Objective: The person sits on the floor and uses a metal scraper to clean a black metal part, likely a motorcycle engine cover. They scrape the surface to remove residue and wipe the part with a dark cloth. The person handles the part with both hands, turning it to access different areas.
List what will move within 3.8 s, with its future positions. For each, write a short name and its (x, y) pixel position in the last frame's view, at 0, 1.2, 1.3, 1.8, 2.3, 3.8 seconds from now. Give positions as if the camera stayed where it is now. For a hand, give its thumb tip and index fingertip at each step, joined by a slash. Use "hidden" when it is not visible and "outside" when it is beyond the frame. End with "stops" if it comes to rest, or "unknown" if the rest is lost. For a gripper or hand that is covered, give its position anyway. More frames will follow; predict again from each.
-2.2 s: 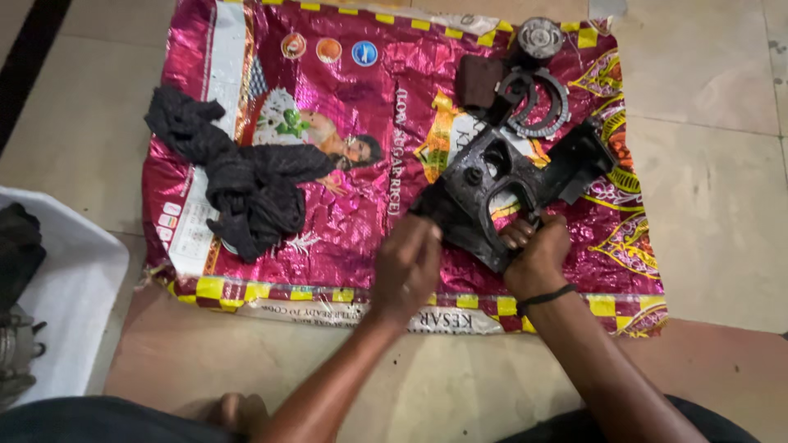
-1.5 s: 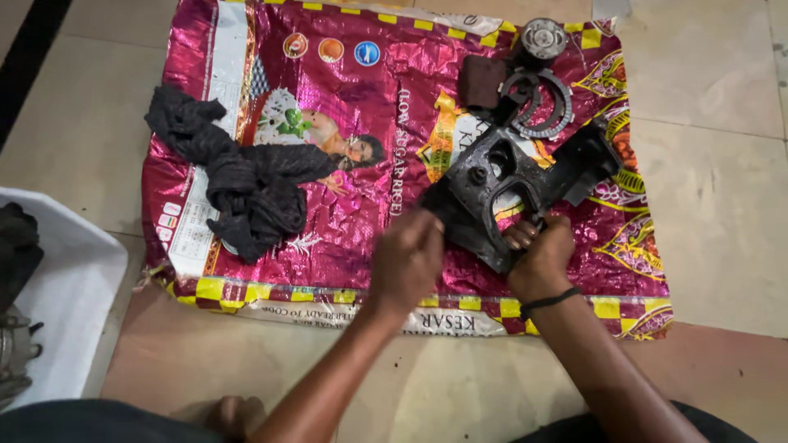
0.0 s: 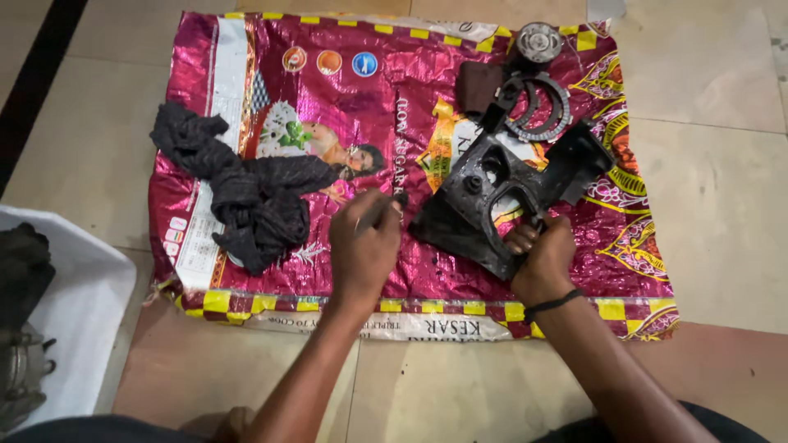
black metal engine cover: (507, 190) (512, 187) (511, 184) (515, 185) (516, 182) (526, 182)
flat metal scraper blade: (374, 213) (431, 276) (433, 275) (444, 271) (449, 272) (397, 234)
left hand: (394, 203)/(393, 210) (439, 256)/(440, 270) (440, 250)/(438, 264) (448, 252)/(446, 263) (457, 252)/(455, 261) (417, 217)/(432, 224)

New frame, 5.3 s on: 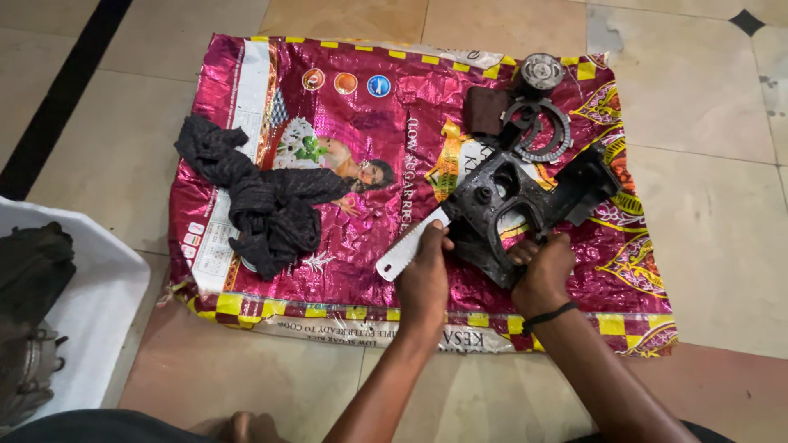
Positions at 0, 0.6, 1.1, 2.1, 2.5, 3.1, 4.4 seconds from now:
black metal engine cover: (518, 201) (518, 201) (516, 201) (508, 207) (509, 207) (505, 209) (497, 213)
flat metal scraper blade: (412, 244) (408, 237) (410, 241) (433, 270) (454, 281) (401, 259) (437, 263)
left hand: (435, 226)/(447, 238) (433, 221)/(447, 226) (433, 226)/(443, 239) (451, 250)/(452, 259) (464, 258)/(462, 258) (423, 249)/(428, 254) (465, 254)/(464, 264)
right hand: (553, 233)/(544, 232) (550, 232)/(540, 233) (548, 232)/(540, 238) (550, 231)/(534, 236) (548, 228)/(537, 236) (543, 230)/(532, 238) (539, 235)/(526, 243)

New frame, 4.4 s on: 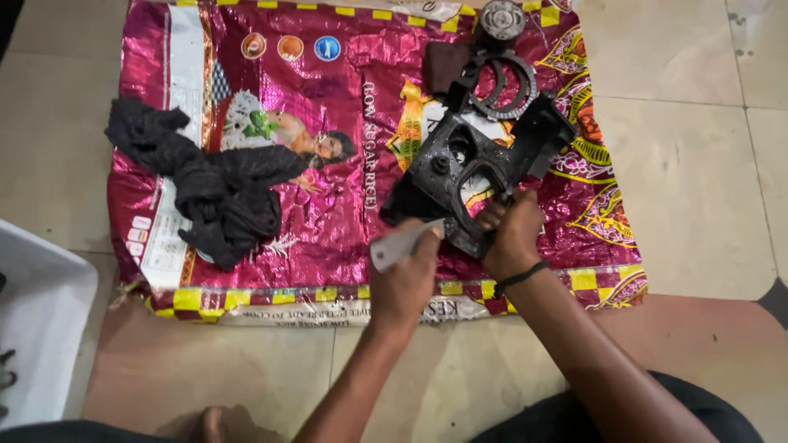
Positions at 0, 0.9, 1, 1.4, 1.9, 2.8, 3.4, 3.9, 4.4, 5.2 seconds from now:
flat metal scraper blade: (408, 242) (418, 246) (425, 252) (426, 258) (408, 264) (365, 249) (391, 247) (380, 243) (360, 224) (363, 245)
left hand: (438, 230)/(438, 240) (445, 223)/(441, 236) (450, 228)/(444, 243) (449, 232)/(445, 245) (441, 244)/(447, 251) (379, 232)/(388, 235) (405, 230)/(405, 245) (405, 227)/(411, 232) (389, 216)/(395, 219) (391, 242)/(402, 251)
right hand: (521, 191)/(508, 202) (517, 191)/(507, 202) (520, 190)/(507, 200) (514, 193)/(504, 202) (516, 193)/(506, 195) (521, 187)/(507, 194) (514, 182)/(505, 191) (521, 178)/(504, 183) (510, 176)/(501, 184) (524, 189)/(513, 195)

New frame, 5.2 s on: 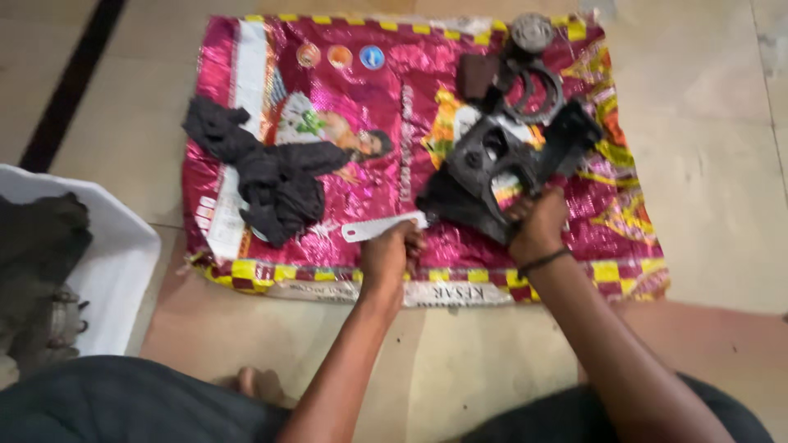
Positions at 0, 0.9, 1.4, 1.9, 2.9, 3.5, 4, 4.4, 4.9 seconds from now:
black metal engine cover: (506, 166) (511, 159) (516, 159) (521, 175) (497, 191) stops
flat metal scraper blade: (385, 226) (387, 209) (381, 228) (340, 227) (197, 183) (233, 199) (266, 214) (256, 209) (205, 187)
dark cloth: (265, 169) (265, 169) (265, 169) (265, 169) (235, 159) (218, 169) (252, 156) (268, 146) (212, 179)
left hand: (412, 224)/(422, 234) (407, 198)/(419, 196) (408, 214)/(421, 216) (360, 213)/(379, 224) (198, 178)/(218, 179) (269, 199)/(259, 178) (273, 208)/(280, 192) (259, 204)/(276, 196) (200, 194)/(224, 190)
right hand: (546, 183)/(535, 188) (559, 182)/(541, 190) (553, 187)/(543, 193) (565, 192)/(543, 191) (310, 154)/(326, 125) (318, 174)/(309, 165) (342, 159)/(336, 163) (349, 147)/(340, 151) (338, 245)/(361, 208)

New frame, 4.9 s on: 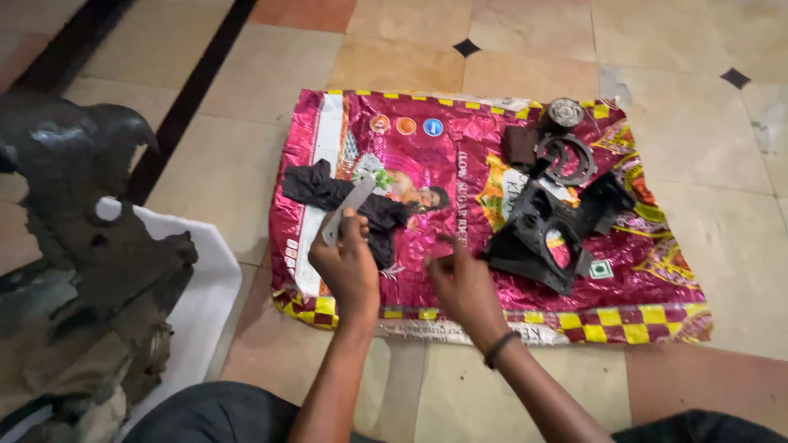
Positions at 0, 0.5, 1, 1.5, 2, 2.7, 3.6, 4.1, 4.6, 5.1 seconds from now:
black metal engine cover: (557, 225) (557, 225) (557, 225) (557, 225) (540, 224) (545, 219) (530, 212) (530, 213) (533, 214) (548, 211)
flat metal scraper blade: (348, 208) (427, 212) (430, 180) (447, 190) (452, 184) (476, 233) (491, 251) (497, 247) (499, 250) (481, 247)
left hand: (347, 212)/(358, 212) (425, 210)/(429, 224) (428, 178)/(434, 189) (441, 185)/(438, 203) (450, 184)/(448, 197) (481, 235)/(477, 231) (495, 250)/(495, 250) (499, 244)/(493, 251) (507, 251)/(499, 256) (492, 246)/(484, 254)
right hand: (427, 265)/(439, 241) (395, 341)/(412, 294) (435, 305)/(430, 262) (584, 227)/(605, 209) (542, 232)/(595, 193) (586, 218)/(593, 204) (549, 216)/(568, 209) (553, 214)/(572, 207) (557, 211)/(574, 203) (570, 216)/(590, 209)

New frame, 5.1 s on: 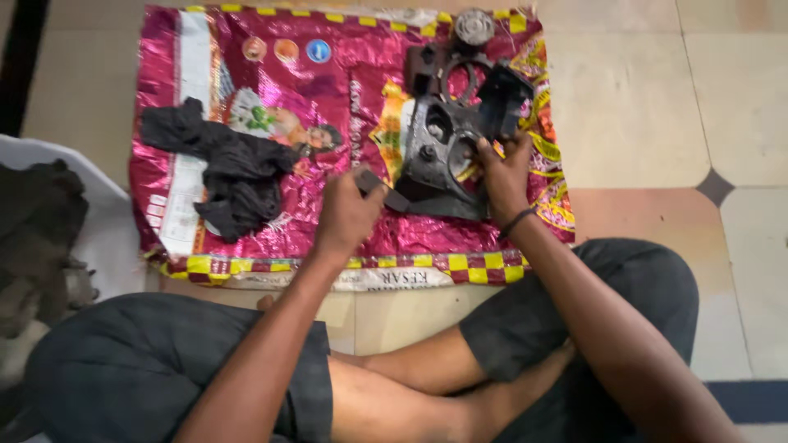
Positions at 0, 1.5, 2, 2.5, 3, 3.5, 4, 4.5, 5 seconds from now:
black metal engine cover: (458, 139) (465, 170) (465, 166) (461, 161) stops
flat metal scraper blade: (380, 190) (401, 221) (394, 209) (384, 207) (379, 200) (404, 206) (401, 206) hidden hidden
left hand: (391, 187)/(385, 196) (388, 221)/(382, 218) (383, 209)/(376, 207) (368, 200)/(361, 200) (378, 196)/(377, 198) (417, 204)/(411, 199) (414, 198)/(406, 211) (426, 211)/(422, 208) (424, 210)/(425, 204)
right hand: (482, 141)/(503, 132) (482, 184)/(483, 166) (486, 181)/(483, 170) (479, 174)/(478, 161) (483, 178)/(483, 163) (484, 174)/(481, 166) (481, 171)/(478, 158) (480, 171)/(478, 159) (483, 173)/(484, 163)

